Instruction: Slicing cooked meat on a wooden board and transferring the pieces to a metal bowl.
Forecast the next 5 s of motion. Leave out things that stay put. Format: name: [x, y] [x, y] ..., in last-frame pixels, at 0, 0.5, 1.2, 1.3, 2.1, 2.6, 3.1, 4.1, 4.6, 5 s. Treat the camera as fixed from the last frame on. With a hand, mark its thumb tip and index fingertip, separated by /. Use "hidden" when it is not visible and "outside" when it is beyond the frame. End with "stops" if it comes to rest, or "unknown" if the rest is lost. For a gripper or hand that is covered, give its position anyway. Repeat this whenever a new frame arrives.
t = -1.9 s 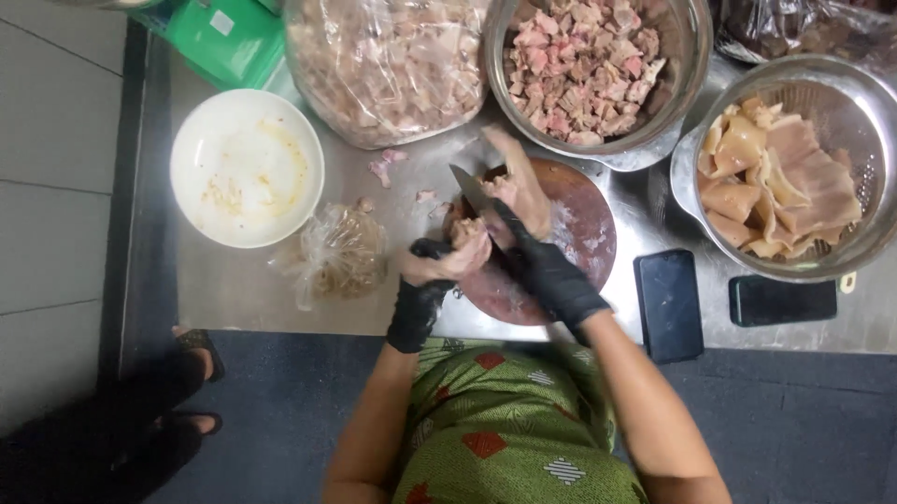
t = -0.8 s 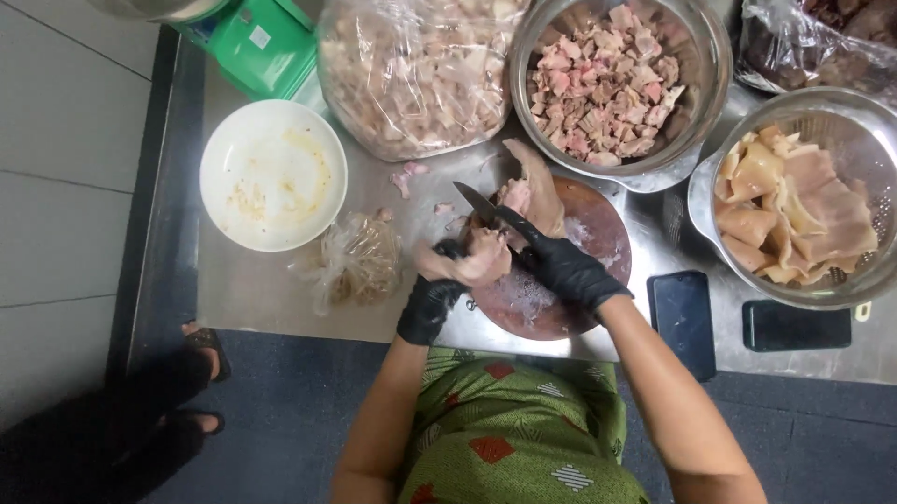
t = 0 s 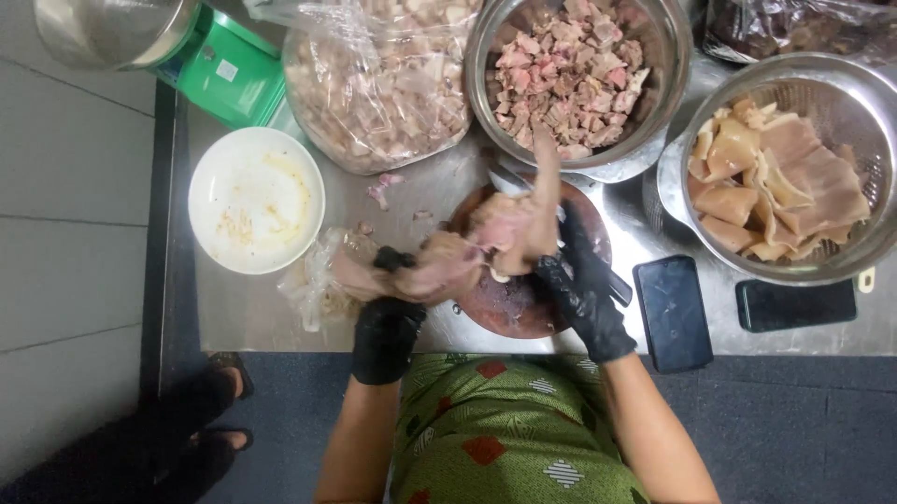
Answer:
large piece of cooked meat: [479, 249] [508, 214] [505, 207] [493, 213] [499, 234] [511, 211] [501, 239] [480, 245] [478, 267] [464, 243]
left hand: [369, 240]/[378, 239] [392, 217]/[411, 219] [396, 244]/[420, 245] [407, 246]/[431, 247] [450, 250]/[473, 242] [501, 196]/[519, 184] [503, 241]/[484, 177] [479, 260]/[459, 195] [479, 259]/[461, 193] [476, 238]/[455, 214]
right hand: [529, 258]/[552, 223] [544, 236]/[547, 213] [541, 184]/[573, 143] [525, 208]/[574, 147] [508, 276]/[507, 235] [532, 224]/[518, 229] [500, 271]/[505, 240] [471, 296]/[473, 249] [461, 254]/[455, 203] [468, 238]/[463, 209]

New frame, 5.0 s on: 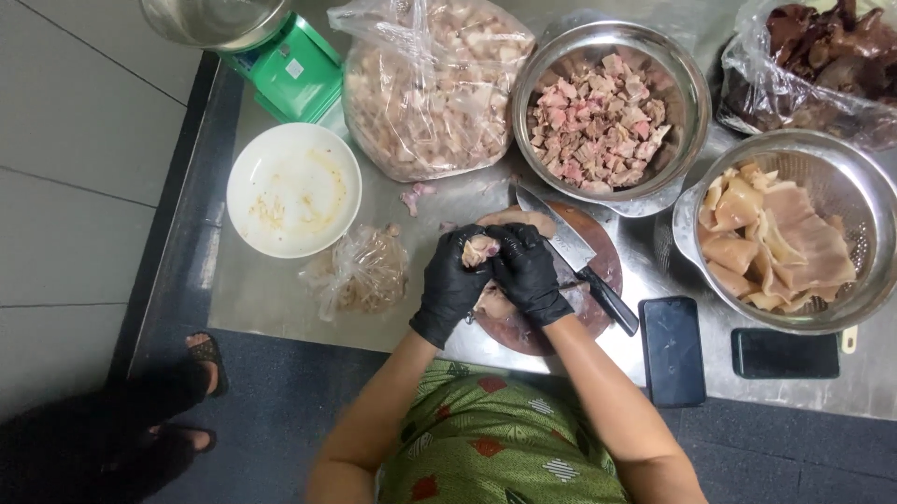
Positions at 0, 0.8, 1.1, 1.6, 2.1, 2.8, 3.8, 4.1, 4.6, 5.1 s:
large piece of cooked meat: [485, 258] [490, 284] [493, 290] [496, 279] [503, 278] [513, 277] [504, 285] [505, 282] stops
black-handled kitchen knife: [577, 260] [577, 260] [577, 260] [577, 260] [577, 260] [605, 275] [551, 270] [547, 261] [538, 255] [540, 264]
left hand: [497, 254]/[482, 229] [477, 259]/[477, 211] [483, 260]/[491, 201] [487, 248]/[490, 205] [488, 240]/[489, 225] [494, 248]/[486, 233] [494, 254]/[490, 237] [490, 248]/[484, 233] stops
right hand: [488, 254]/[489, 226] [497, 252]/[491, 231] [486, 250]/[479, 239] [500, 246]/[497, 243] [520, 238]/[532, 214] [600, 333]/[601, 294] [540, 303]/[543, 278] [533, 294]/[536, 265] [534, 276]/[540, 253] [545, 300]/[545, 274]

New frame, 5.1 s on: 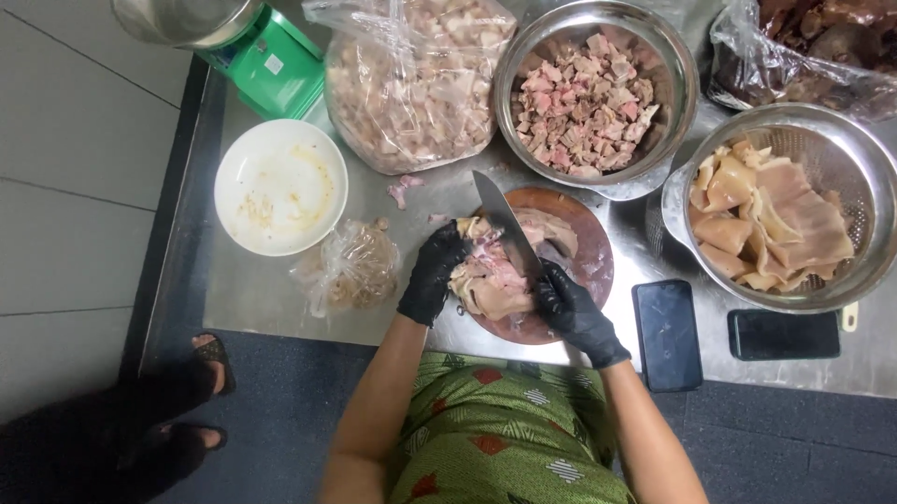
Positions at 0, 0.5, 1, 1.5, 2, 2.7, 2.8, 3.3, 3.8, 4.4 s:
large piece of cooked meat: [496, 266] [507, 266] [509, 259] [511, 267] [513, 274] [503, 269] [504, 267] [500, 279] stops
black-handled kitchen knife: [521, 252] [555, 258] [528, 219] [516, 220] [507, 252] [505, 280] [510, 277] [517, 275] [511, 272] [504, 273]
left hand: [481, 239]/[467, 218] [485, 247]/[482, 222] [497, 241]/[466, 199] [500, 225]/[488, 209] [505, 249]/[487, 246] [495, 256]/[481, 255] [484, 262]/[471, 260] [468, 269]/[460, 267] [462, 271]/[457, 269] [464, 268]/[464, 265]
right hand: [533, 289]/[532, 262] [580, 309]/[568, 281] [537, 254]/[529, 225] [520, 246]/[523, 205] [520, 278]/[518, 237] [521, 299]/[507, 259] [522, 295]/[509, 256] [538, 300]/[521, 261] [532, 298]/[524, 255] [527, 294]/[516, 253]

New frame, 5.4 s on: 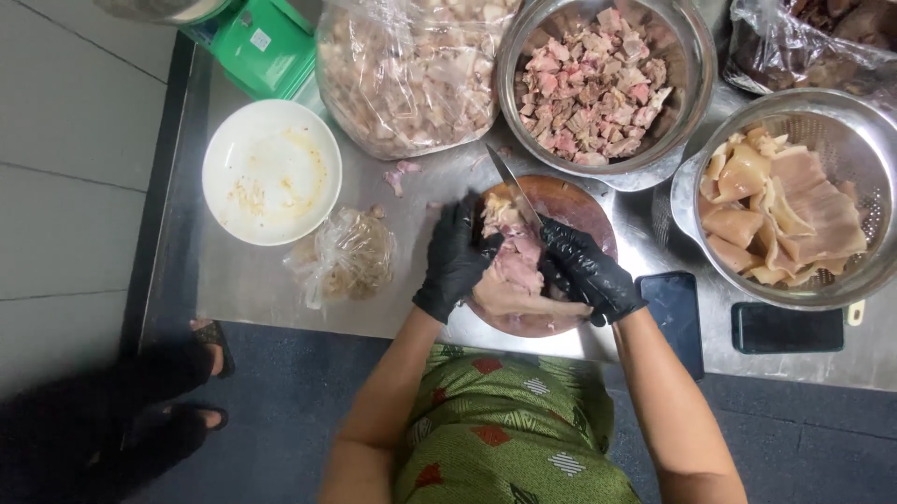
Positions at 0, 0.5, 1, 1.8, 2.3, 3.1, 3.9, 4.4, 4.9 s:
large piece of cooked meat: [513, 259] [513, 263] [495, 286] [500, 282] [518, 270] [513, 266] [515, 289] [524, 297] [528, 309]
black-handled kitchen knife: [531, 213] [562, 214] [585, 217] stops
left hand: [509, 235]/[495, 201] [504, 239]/[498, 219] [491, 249]/[488, 239] [516, 226]/[509, 194] [523, 218]/[534, 171] [515, 208]/[513, 183] [503, 181]/[523, 199] [513, 172]/[534, 177] [485, 161]/[546, 151]
right hand: [544, 238]/[538, 212] [559, 239]/[564, 199] [484, 231]/[506, 233] [502, 211]/[509, 197] [530, 216]/[531, 176] [517, 198]/[513, 190] [510, 217]/[512, 229] [501, 249]/[514, 248] [503, 261]/[508, 254]

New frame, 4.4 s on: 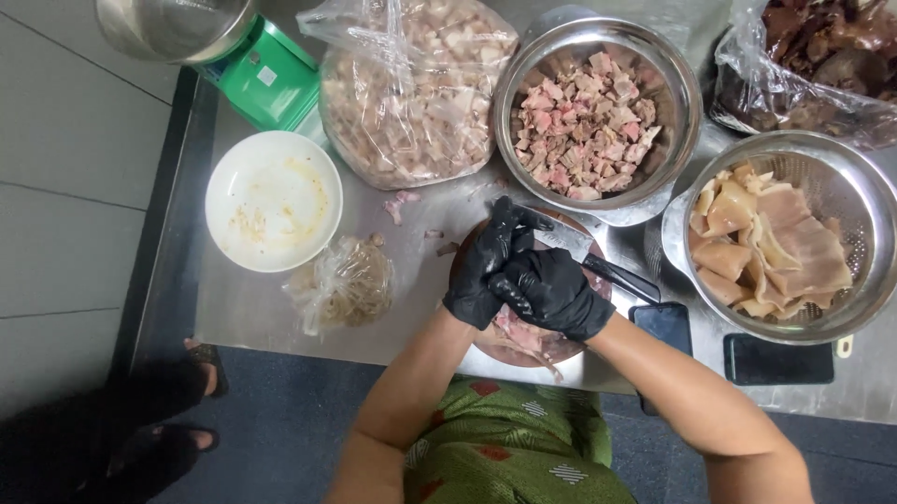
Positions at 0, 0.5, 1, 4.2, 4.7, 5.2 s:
large piece of cooked meat: [519, 329] [522, 344] [511, 297] [516, 321] stops
left hand: [509, 206]/[529, 211] [481, 201]/[540, 192] [530, 183]/[546, 163] [523, 278]/[527, 272] [518, 285]/[517, 259] [511, 282]/[523, 257]
right hand: [497, 283]/[509, 281] [498, 296]/[503, 289] [556, 216]/[541, 208] [532, 255]/[515, 238] [520, 275]/[513, 233] [513, 285]/[515, 257]

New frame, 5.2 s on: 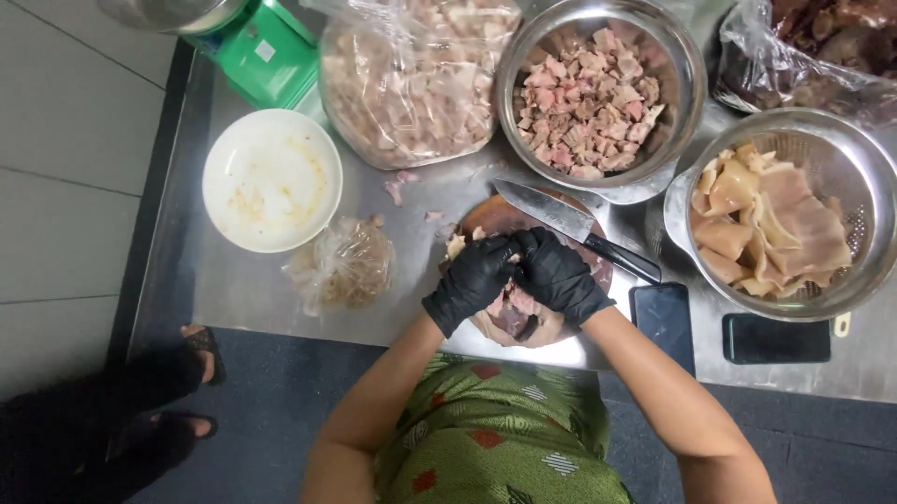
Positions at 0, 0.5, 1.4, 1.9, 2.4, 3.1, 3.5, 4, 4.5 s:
large piece of cooked meat: [516, 301] [520, 307] [507, 294] [507, 292] [506, 285] [495, 280] [512, 263] [511, 264] [501, 259]
left hand: [513, 267]/[525, 241] [518, 240]/[512, 230] [510, 217]/[497, 228] [514, 230]/[508, 201] [524, 194]/[524, 221] [499, 243]/[489, 233] [424, 200]/[407, 184] [498, 272]/[497, 227] [501, 265]/[490, 231]
right hand: [514, 270]/[516, 241] [513, 241]/[510, 225] [515, 246]/[505, 231] [507, 248]/[505, 231] [502, 245]/[501, 234] [502, 260]/[497, 243] [538, 235]/[540, 202] [524, 219]/[527, 189] [517, 264]/[513, 250]

